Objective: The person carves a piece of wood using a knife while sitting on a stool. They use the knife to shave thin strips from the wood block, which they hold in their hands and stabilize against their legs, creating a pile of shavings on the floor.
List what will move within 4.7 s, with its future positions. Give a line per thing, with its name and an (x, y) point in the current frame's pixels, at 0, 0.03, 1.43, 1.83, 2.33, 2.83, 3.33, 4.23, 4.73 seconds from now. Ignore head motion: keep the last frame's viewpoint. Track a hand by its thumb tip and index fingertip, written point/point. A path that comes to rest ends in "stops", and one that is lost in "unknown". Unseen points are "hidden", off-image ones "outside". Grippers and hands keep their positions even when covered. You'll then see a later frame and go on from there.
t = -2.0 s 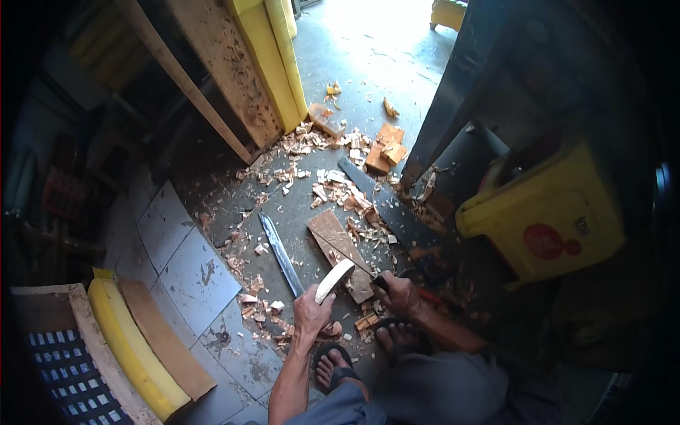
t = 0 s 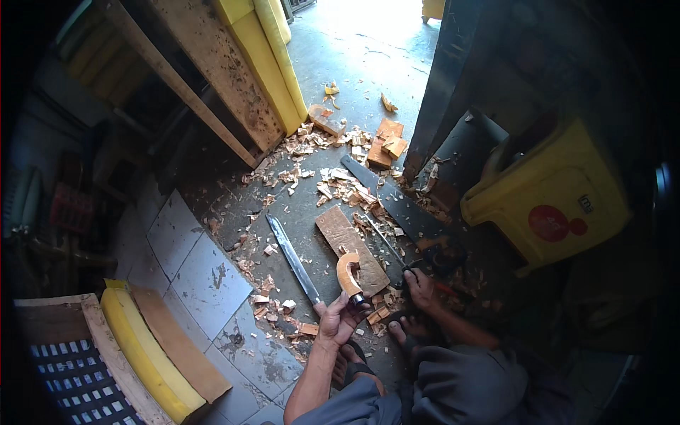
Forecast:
carving knife with dark handle: (391, 249) (391, 249) (348, 274) (356, 276) (351, 271) (354, 275) (345, 267) (351, 261) (347, 262)
right hand: (407, 272)/(409, 277) (407, 272)/(409, 276) (376, 297)/(380, 287) (376, 295)/(380, 285) (375, 292)/(379, 281) (378, 293)/(381, 281) (376, 293)/(381, 282) (379, 288)/(384, 278) (377, 287)/(382, 278)

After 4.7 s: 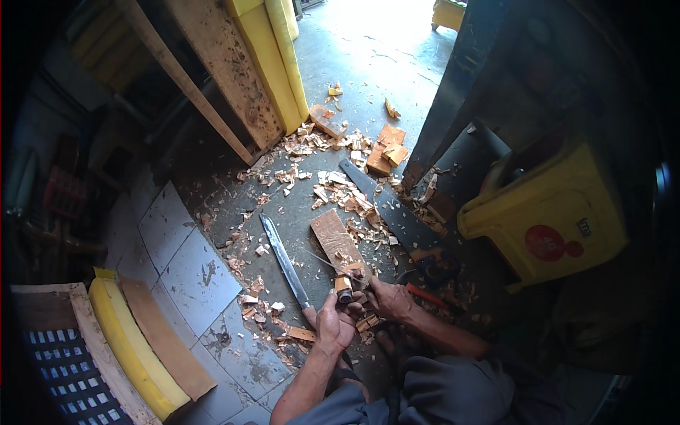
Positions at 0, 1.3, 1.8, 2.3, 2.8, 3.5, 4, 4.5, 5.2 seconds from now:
carving knife with dark handle: (339, 268) (356, 265) (354, 255) (354, 253) (352, 270) (347, 272) (339, 269) (340, 265) (339, 260)
left hand: (331, 292)/(346, 290) (340, 285)/(328, 285) (342, 285)/(330, 285) (341, 284)/(329, 286) (342, 285)/(329, 285) (339, 282)/(328, 282) stops

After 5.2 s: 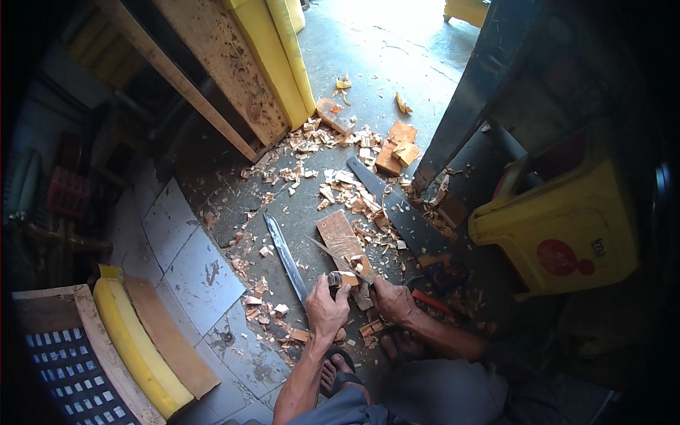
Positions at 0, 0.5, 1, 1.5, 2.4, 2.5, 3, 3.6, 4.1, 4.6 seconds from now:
curved wooden handle with metal ferrule: (347, 279) (347, 280) (346, 276) (336, 287) (344, 287) (345, 287) (342, 289) (348, 284) (347, 284) (331, 284)
carving knife with dark handle: (344, 263) (349, 271) (344, 251) (343, 265) (331, 281) (333, 278) (336, 272) (339, 270) (342, 268) (383, 246)
left hand: (346, 285)/(333, 284) (344, 283)/(331, 281) (339, 279)/(327, 277) (320, 294)/(317, 289) (333, 295)/(321, 294) (334, 296)/(322, 294) (340, 295)/(326, 293) (344, 294)/(331, 289) (344, 291)/(331, 285) (315, 290)/(308, 290)
right hand: (371, 293)/(378, 286) (370, 292)/(374, 282) (371, 287)/(378, 281) (363, 281)/(368, 283) (356, 304)/(360, 299) (357, 301)/(362, 297) (363, 301)/(365, 294) (367, 296)/(370, 291) (368, 295)/(372, 289) (392, 274)/(399, 253)

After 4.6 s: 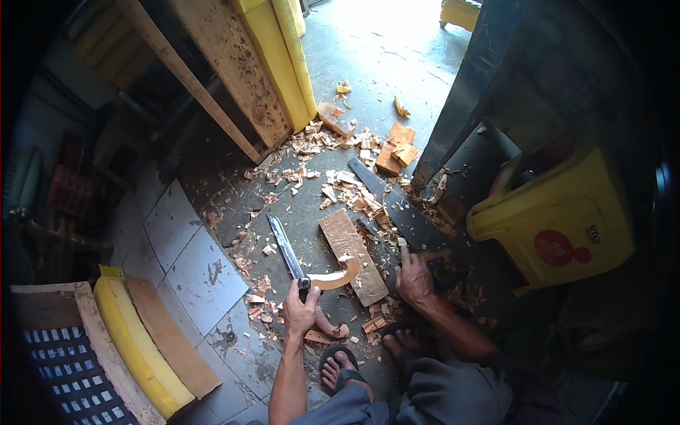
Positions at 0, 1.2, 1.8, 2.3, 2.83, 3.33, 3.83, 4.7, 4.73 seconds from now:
curved wooden handle with metal ferrule: (334, 280) (363, 295) (337, 302) (351, 272) stops
carving knife with dark handle: (385, 243) (385, 246) (385, 243) (388, 268) (363, 275) (364, 272) (363, 269) (350, 253) (352, 256)
left hand: (318, 287)/(311, 287) (350, 314)/(350, 287) (342, 309)/(348, 289) (353, 281)/(347, 268) (346, 278)/(338, 273) (352, 277)/(342, 273) (353, 277)/(343, 273) stops
right hand: (394, 271)/(400, 250) (386, 255)/(350, 269) (378, 276)/(384, 259) (391, 282)/(395, 275) (374, 295)/(378, 281) (376, 293)/(382, 282) (373, 291)/(379, 278) (380, 290)/(388, 283) (380, 292)/(387, 284)

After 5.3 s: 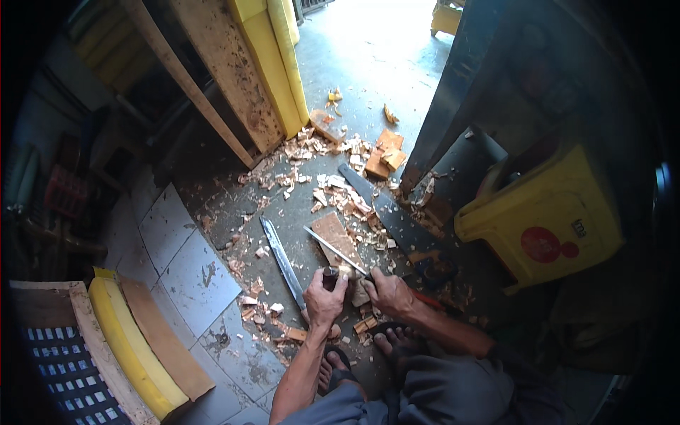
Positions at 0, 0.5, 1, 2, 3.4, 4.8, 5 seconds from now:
carving knife with dark handle: (342, 256) (342, 256) (342, 264) (343, 259) (348, 270) (343, 254) (331, 256)
left hand: (346, 275)/(334, 273) (344, 275)/(333, 273) (344, 275)/(332, 273) (335, 273)/(325, 274) (322, 277)/(318, 277) (333, 281)/(319, 272) (333, 282)/(322, 282)
right hand: (365, 285)/(375, 278) (365, 284)/(374, 280) (364, 287)/(373, 280) (366, 286)/(373, 279) (368, 288)/(376, 283) (357, 273)/(365, 269) (355, 285)/(361, 276)

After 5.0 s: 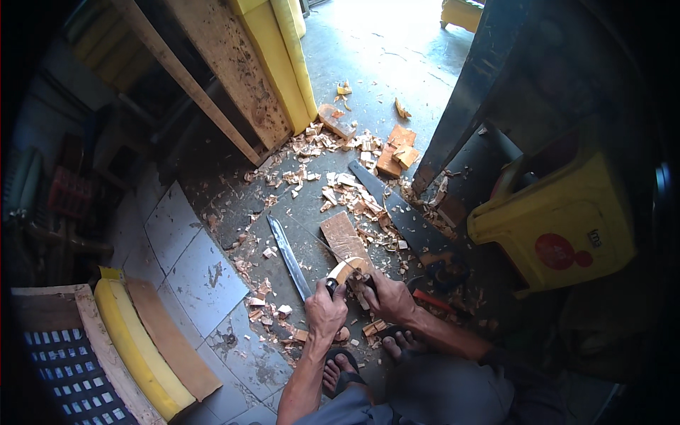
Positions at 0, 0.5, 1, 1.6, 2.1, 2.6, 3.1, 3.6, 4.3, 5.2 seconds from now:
curved wooden handle with metal ferrule: (343, 271) (347, 266) (355, 265) (349, 270) (346, 271) (348, 274) (349, 279) (349, 282) (349, 283) (348, 288)
carving knife with dark handle: (341, 258) (333, 259) (345, 258) (347, 263) (338, 257) (347, 266) (349, 269) (353, 267) (362, 267) (357, 271)
left hand: (342, 285)/(332, 285) (346, 279)/(333, 283) (358, 280)/(343, 285) (348, 280)/(334, 285) (351, 280)/(335, 285) (349, 283)/(334, 288) (352, 293)/(337, 294) (351, 300)/(336, 301) (351, 302)/(337, 303) (352, 306)/(338, 307)
right hand: (365, 288)/(371, 279) (365, 289)/(371, 278) (371, 291)/(378, 279) (369, 288)/(373, 277) (365, 288)/(372, 279) (369, 291)/(375, 280) (370, 293)/(378, 284) (373, 301)/(379, 289) stops

